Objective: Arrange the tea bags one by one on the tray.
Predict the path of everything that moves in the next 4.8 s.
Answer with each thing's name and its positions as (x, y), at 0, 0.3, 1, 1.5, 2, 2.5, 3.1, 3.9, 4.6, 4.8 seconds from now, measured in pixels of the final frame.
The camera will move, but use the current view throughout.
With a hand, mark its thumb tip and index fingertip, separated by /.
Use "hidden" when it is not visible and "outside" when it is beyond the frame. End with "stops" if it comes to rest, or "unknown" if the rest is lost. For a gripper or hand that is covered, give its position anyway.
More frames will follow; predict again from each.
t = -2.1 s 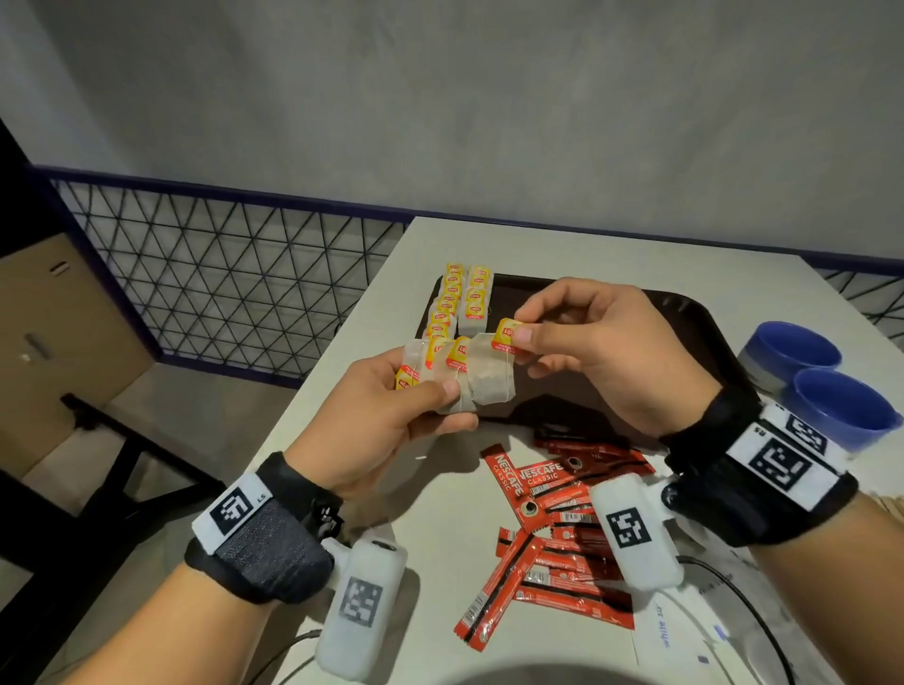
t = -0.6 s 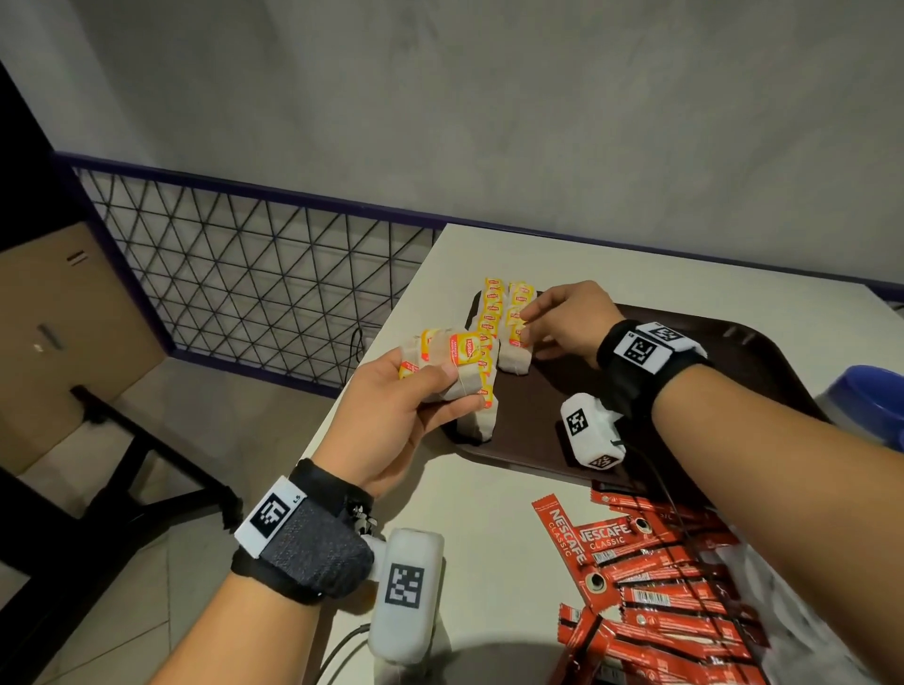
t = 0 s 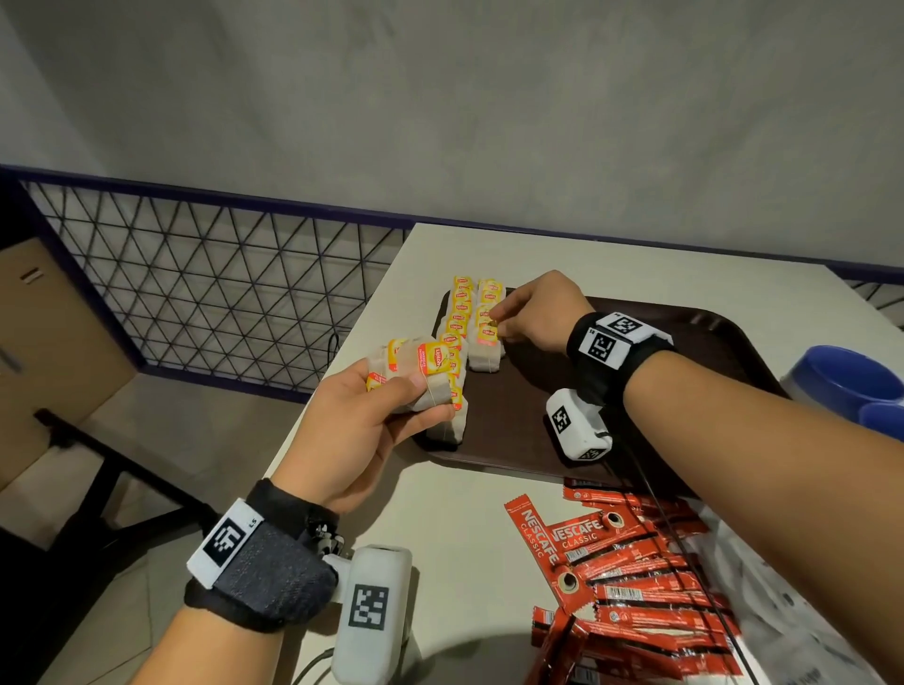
bunch of tea bags: (417, 367) (418, 369) (420, 371) (428, 379) (428, 388) (428, 392) (423, 386) (402, 371) stops
tea bag with yellow tag: hidden hidden hidden (467, 384) (463, 388) (476, 399) (475, 399) (484, 367) stops
left hand: (418, 377)/(433, 354) (419, 378)/(432, 353) (424, 381)/(439, 360) (440, 384)/(454, 363) (434, 376)/(455, 367) (449, 387)/(468, 381) (450, 389)/(459, 378) (421, 376)/(431, 368) stops
right hand: (501, 331)/(494, 323) (512, 347)/(504, 335) (465, 319)/(466, 324) (485, 372)/(482, 360) (476, 355)/(476, 348) (477, 352)/(466, 346) (475, 364)/(474, 352) (490, 350)/(492, 339) (508, 364)/(506, 356) (505, 368)/(505, 360)

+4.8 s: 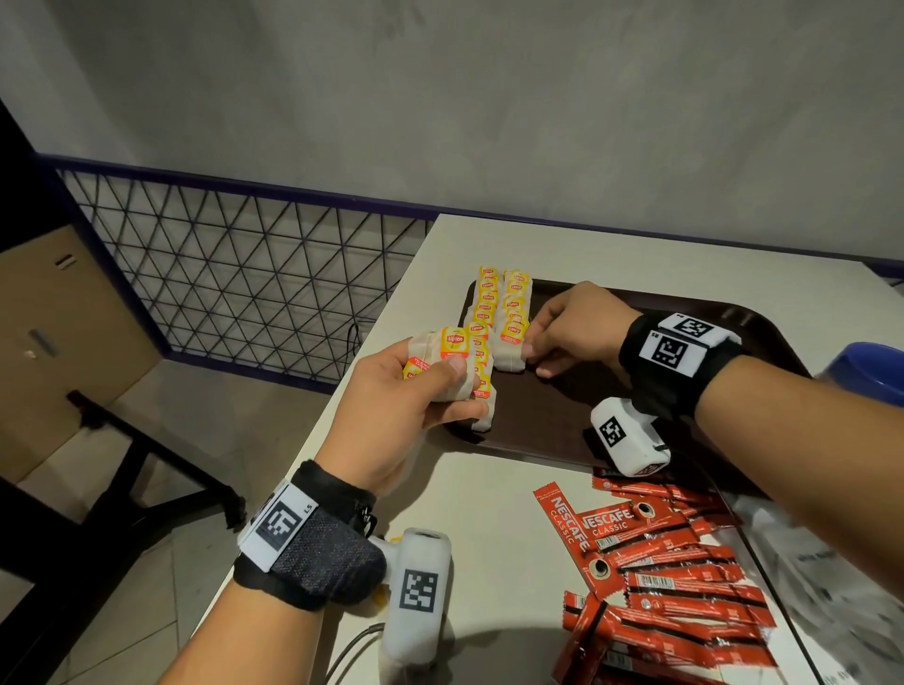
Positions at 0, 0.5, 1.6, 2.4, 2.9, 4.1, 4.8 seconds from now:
bunch of tea bags: (439, 354) (457, 365) hidden hidden hidden hidden hidden
tea bag with yellow tag: hidden (483, 361) (530, 358) (510, 365) (509, 370) hidden hidden
tea bag with yellow tag: hidden hidden (426, 351) (430, 353) (434, 352) (509, 378) (512, 378)
left hand: (457, 361)/(465, 349) (468, 391)/(485, 355) (442, 365)/(454, 359) (445, 362)/(456, 355) (450, 377)/(466, 360) (482, 381)/(485, 374) (500, 391)/(490, 382)
right hand: (533, 358)/(533, 350) (505, 325)/(509, 330) (535, 342)/(531, 333) (522, 352)/(522, 337) (508, 364)/(508, 366) (533, 362)/(543, 339) (520, 374)/(527, 370)

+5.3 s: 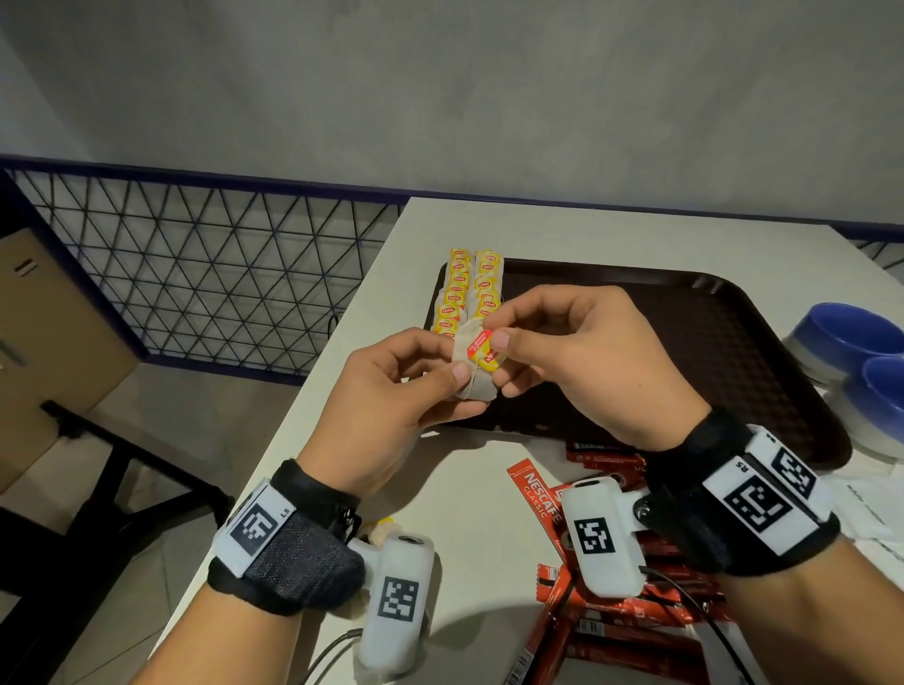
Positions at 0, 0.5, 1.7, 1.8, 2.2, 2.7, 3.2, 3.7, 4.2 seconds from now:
tea bag with yellow tag: (476, 360) (466, 360) (468, 357) (468, 357) (463, 361) (460, 367) (466, 378) (471, 367) (478, 377)
left hand: (460, 370)/(461, 360) (445, 354)/(455, 359) (453, 358)/(450, 349) (463, 371)/(456, 352) (443, 354)/(445, 346) (439, 349)/(456, 349) (449, 355)/(459, 362) (448, 355)/(457, 352) (462, 370)/(463, 361)
right hand: (502, 335)/(493, 330) (507, 341)/(487, 334) (494, 348)/(485, 337) (490, 348)/(484, 337) (497, 343)/(489, 333) (490, 354)/(495, 324) (489, 354)/(484, 331) (496, 350)/(493, 320) (492, 339)/(492, 305)

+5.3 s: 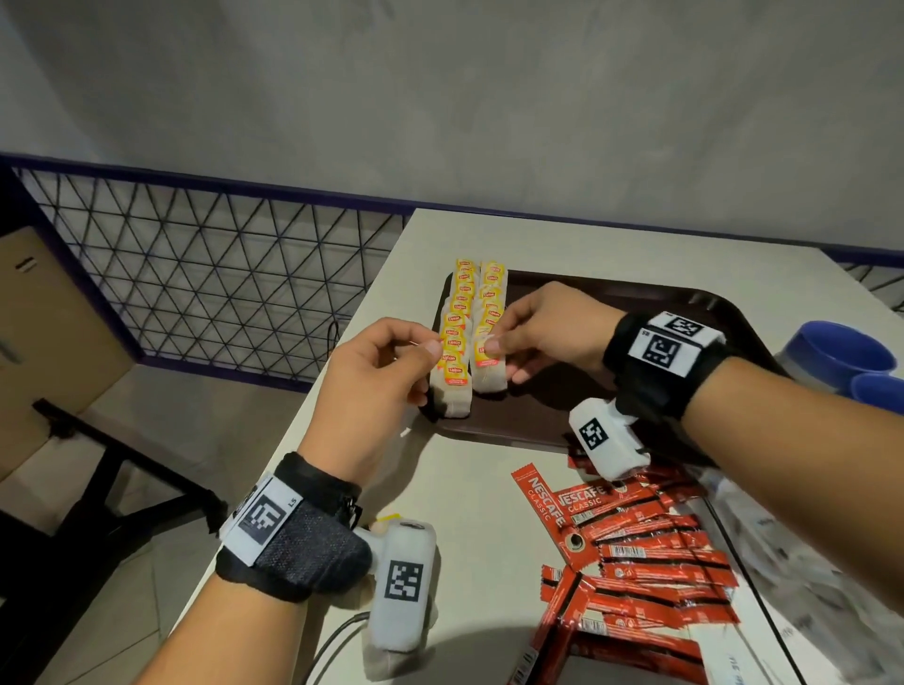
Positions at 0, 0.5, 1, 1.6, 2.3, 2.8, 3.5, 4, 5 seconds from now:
tea bag with yellow tag: hidden hidden hidden (398, 578) (381, 562) (458, 535) (457, 496) (328, 493) (323, 545)
tea bag with yellow tag: hidden hidden hidden (417, 621) (417, 621) (478, 597) (461, 602) (430, 614) (399, 584)
left hand: (432, 351)/(436, 349) (432, 351)/(436, 350) (429, 350)/(436, 349) (385, 439)/(390, 435) (324, 601)/(351, 610) (388, 527)/(397, 480) (434, 476)/(434, 476) (315, 464)/(305, 481) (298, 493)/(331, 512)
right hand: (491, 349)/(496, 349) (495, 347)/(499, 337) (508, 338)/(507, 340) (434, 556)/(437, 557) (374, 600)/(412, 557) (472, 510)/(474, 517) (507, 515)/(475, 485) (417, 615)/(410, 582) (405, 564)/(418, 573)

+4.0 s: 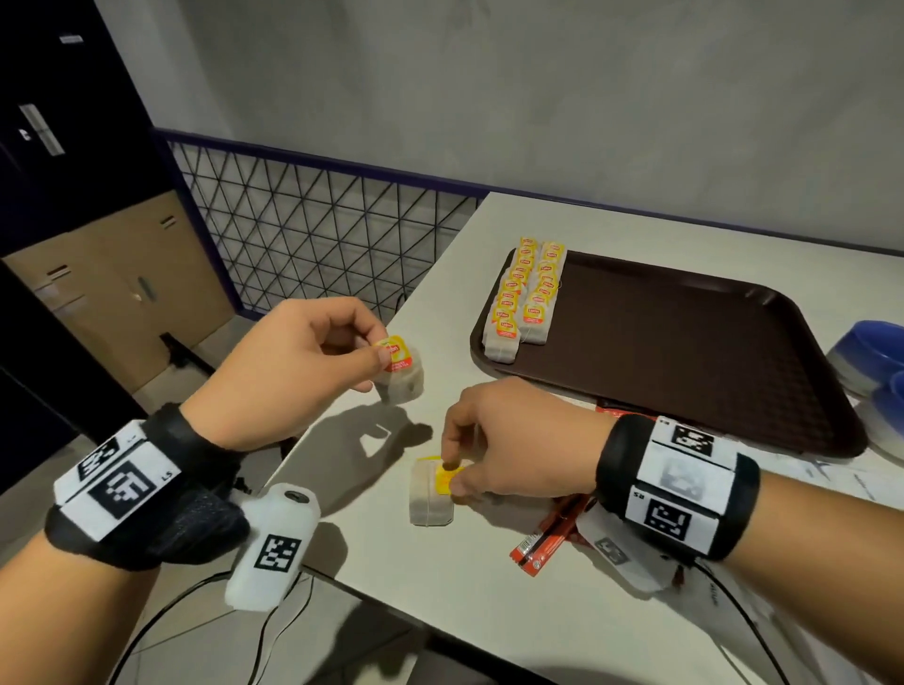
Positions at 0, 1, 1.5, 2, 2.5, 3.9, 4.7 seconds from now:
tea bag with yellow tag: (400, 371) (393, 406) (453, 410) hidden hidden hidden (538, 414)
tea bag with yellow tag: (460, 483) (440, 463) (493, 438) (586, 450) (590, 433) (586, 423) (561, 382)
left hand: (392, 354)/(385, 361) (378, 373)/(401, 384) (455, 401)/(466, 396) (577, 458)/(588, 430) (574, 404)/(579, 413) (572, 386)/(579, 406) (528, 352)/(540, 370)
right hand: (451, 483)/(448, 463) (446, 449)/(454, 464) (542, 378)/(533, 395) (622, 345)/(602, 360) (646, 357)/(626, 357) (661, 402)/(645, 385) (642, 489)/(631, 482)

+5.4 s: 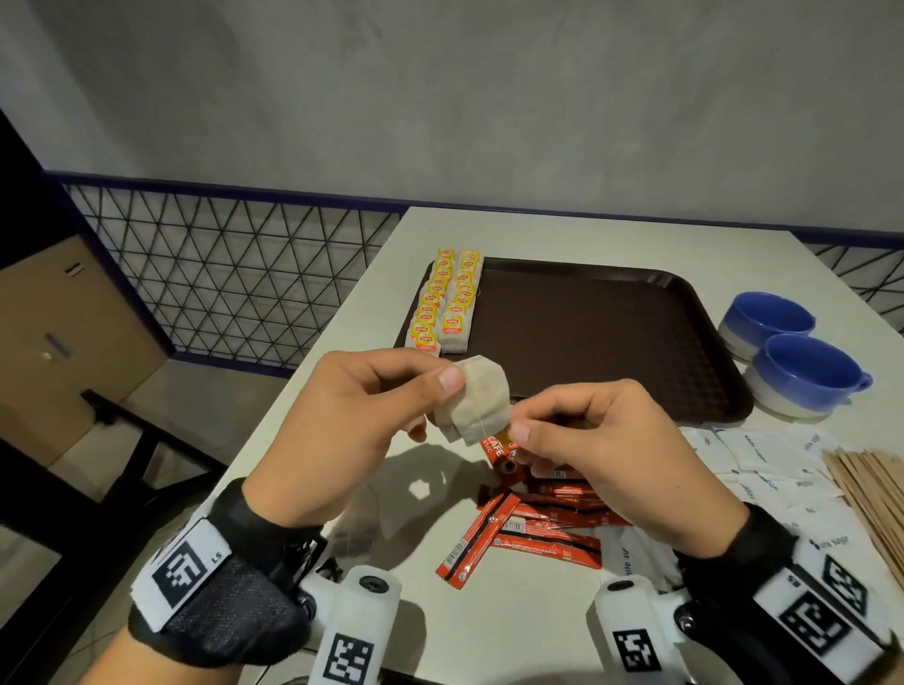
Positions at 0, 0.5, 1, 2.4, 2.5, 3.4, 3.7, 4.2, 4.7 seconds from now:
tea bag with yellow tag: hidden hidden hidden (504, 463) (499, 462) (485, 488) hidden hidden hidden
tea bag with yellow tag: (476, 397) (497, 439) (490, 431) (493, 419) (491, 415) (498, 427) (498, 421) (479, 406) (469, 400)
left hand: (446, 379)/(464, 391) (488, 417)/(490, 432) (477, 414)/(475, 430) (483, 413)/(506, 405) (475, 410)/(500, 402) (498, 445)/(508, 441) (478, 409)/(488, 393) (466, 394)/(469, 397) (455, 386)/(461, 383)
right hand: (514, 428)/(507, 431) (522, 422)/(521, 406) (520, 409)/(508, 392) (505, 394)/(498, 369) (507, 394)/(502, 363) (518, 386)/(517, 368) (518, 387)/(517, 367) (529, 372)/(512, 357) (502, 381)/(495, 368)

